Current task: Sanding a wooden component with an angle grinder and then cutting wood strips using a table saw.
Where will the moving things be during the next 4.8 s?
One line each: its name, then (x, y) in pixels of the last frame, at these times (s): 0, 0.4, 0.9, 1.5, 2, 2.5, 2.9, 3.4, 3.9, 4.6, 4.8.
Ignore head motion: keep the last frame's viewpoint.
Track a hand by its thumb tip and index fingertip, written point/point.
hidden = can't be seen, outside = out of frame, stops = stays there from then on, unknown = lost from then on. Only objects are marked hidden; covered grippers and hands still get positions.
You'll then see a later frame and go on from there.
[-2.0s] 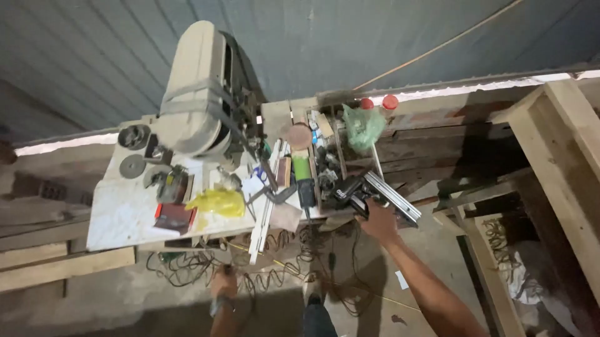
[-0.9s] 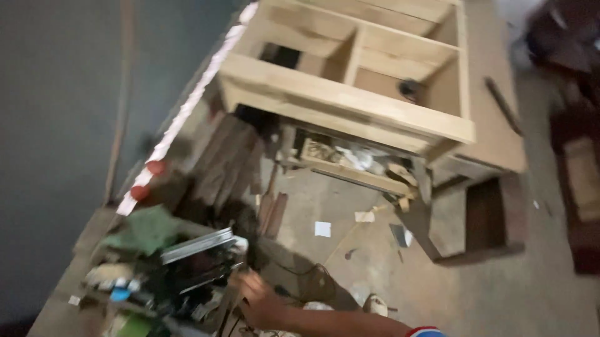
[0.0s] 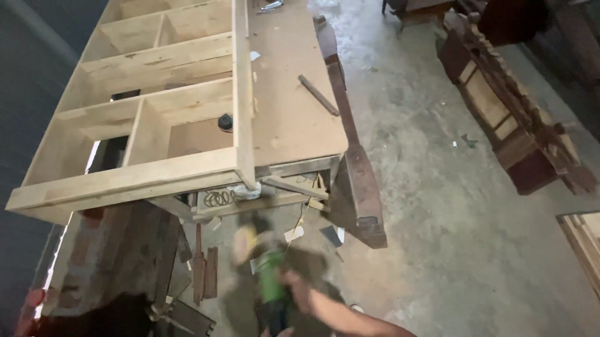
green angle grinder: (268, 276) (399, 233) (522, 158) (457, 70) (386, 41) (346, 38) (350, 26) (350, 25) (343, 29) (323, 65) (328, 70)
dark wooden strip: (319, 95) (319, 95) (319, 95) (319, 95) (319, 95) (322, 88) (326, 87) (326, 87) (326, 87) (331, 96) (337, 102)
right hand: (274, 278)/(265, 283) (401, 221)/(387, 224) (515, 159)/(489, 161) (443, 80)/(441, 84) (373, 44)/(382, 40) (334, 45)/(336, 36) (341, 37)/(343, 32) (341, 34)/(344, 31) (334, 39)/(333, 36) (321, 70)/(308, 63) (327, 76)/(310, 69)

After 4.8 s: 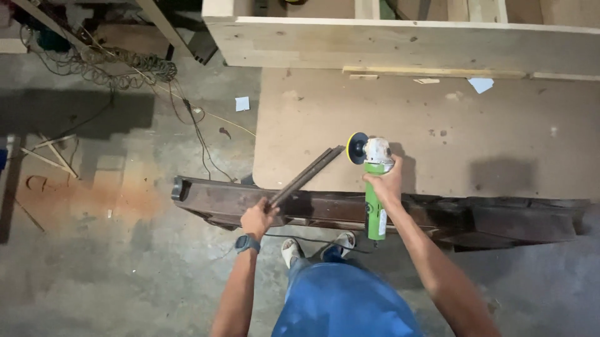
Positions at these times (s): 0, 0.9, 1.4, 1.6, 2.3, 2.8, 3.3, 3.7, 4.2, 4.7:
green angle grinder: (376, 182) (326, 191) (323, 184) (325, 181) (333, 179) (338, 179) (332, 178) (322, 184) (315, 188) (317, 188)
dark wooden strip: (304, 178) (281, 187) (278, 189) (277, 188) (283, 185) stops
right hand: (362, 177)/(390, 155) (316, 196)/(326, 168) (319, 189)/(324, 162) (322, 187)/(327, 159) (326, 185)/(335, 157) (330, 186)/(339, 159) (328, 185)/(334, 157) (320, 189)/(326, 160) (313, 197)/(316, 169) (313, 198)/(320, 168)

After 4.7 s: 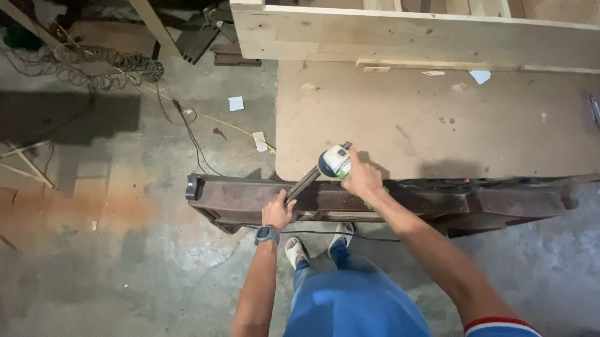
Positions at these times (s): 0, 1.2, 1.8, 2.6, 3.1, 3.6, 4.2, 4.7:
green angle grinder: (348, 174) (350, 168) (343, 165) (363, 162) (358, 158) (359, 156) (349, 168) (353, 168)
left hand: (296, 201)/(286, 196) (290, 194)/(287, 203) (292, 193)/(287, 199) (293, 192)/(284, 195) (293, 192)/(281, 193) (292, 192)/(280, 192) stops
right hand: (345, 184)/(350, 154) (349, 174)/(349, 148) (342, 172)/(344, 145) (357, 168)/(362, 141) (354, 162)/(358, 135) (354, 161)/(360, 134) (347, 175)/(350, 147) (349, 173)/(355, 148)

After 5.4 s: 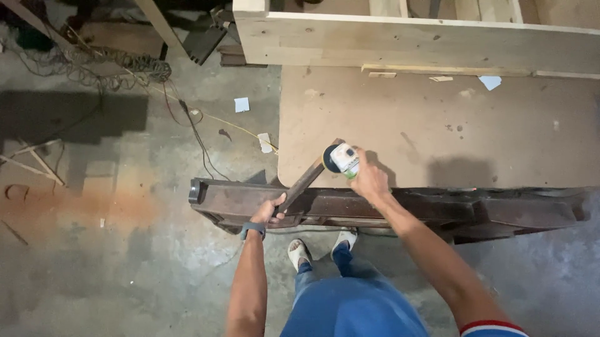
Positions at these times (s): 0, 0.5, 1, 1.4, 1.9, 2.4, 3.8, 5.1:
green angle grinder: (354, 174) (356, 168) (361, 161) (359, 173) (369, 160) (367, 163) (382, 167) (342, 168)
right hand: (354, 178)/(356, 151) (355, 175)/(359, 148) (358, 164)/(362, 139) (354, 179)/(360, 151) (360, 163)/(371, 137) (362, 168)/(369, 140) (370, 167)/(388, 140) (341, 175)/(341, 146)

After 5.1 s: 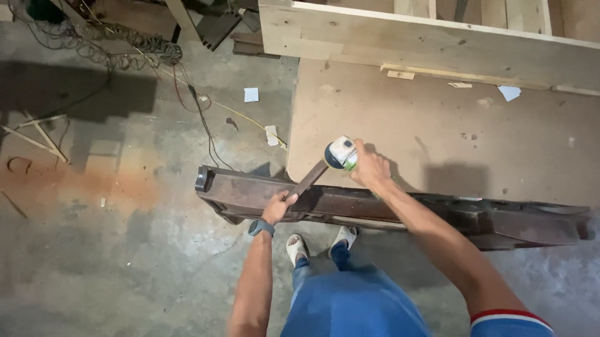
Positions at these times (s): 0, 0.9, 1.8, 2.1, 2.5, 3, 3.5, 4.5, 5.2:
green angle grinder: (354, 167) (357, 166) (356, 166) (385, 158) (365, 176) (367, 170) (410, 184) (374, 330) outside
dark wooden strip: (311, 177) (312, 176) (312, 176) (319, 171) (314, 176) (316, 176) (310, 183) (257, 239) (284, 209)
left hand: (299, 192)/(288, 191) (298, 193)/(287, 190) (297, 195)/(286, 189) (299, 198)/(287, 190) (296, 196)/(287, 193) (295, 195)/(286, 191) (285, 209)/(286, 213) (233, 257)/(229, 245) (277, 203)/(280, 199)
right hand: (352, 174)/(355, 144) (355, 173)/(360, 144) (353, 173)/(355, 144) (372, 160)/(391, 133) (362, 181)/(368, 154) (363, 175)/(369, 148) (391, 167)/(425, 161) (379, 312)/(398, 322) (327, 333)/outside

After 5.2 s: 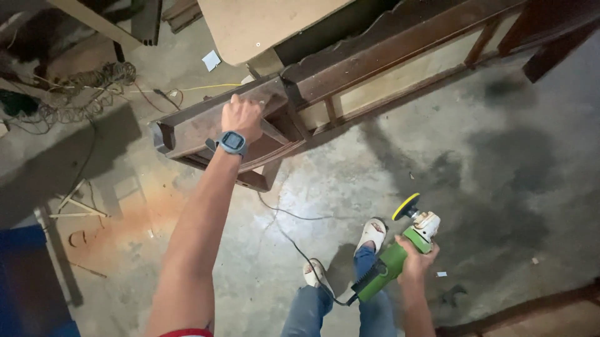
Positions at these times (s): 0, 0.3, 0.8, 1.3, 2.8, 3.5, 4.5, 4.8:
green angle grinder: (398, 255) (392, 258) (389, 257) (388, 261) outside outside outside outside
dark wooden strip: (265, 125) (274, 126) (277, 127) (261, 130) (281, 45) (278, 43) (280, 41) (286, 41)
left hand: (251, 121)/(254, 116) (260, 115)/(258, 115) (266, 110)/(267, 115) (244, 130)/(245, 107) (273, 87)/(261, 94) (278, 82)/(268, 92) (279, 83)/(269, 92) (288, 91)/(270, 96)
right hand: (397, 237)/(425, 236) (392, 238)/(422, 236) (387, 239)/(416, 237) (387, 242)/(415, 238) outside (302, 3)/outside outside outside

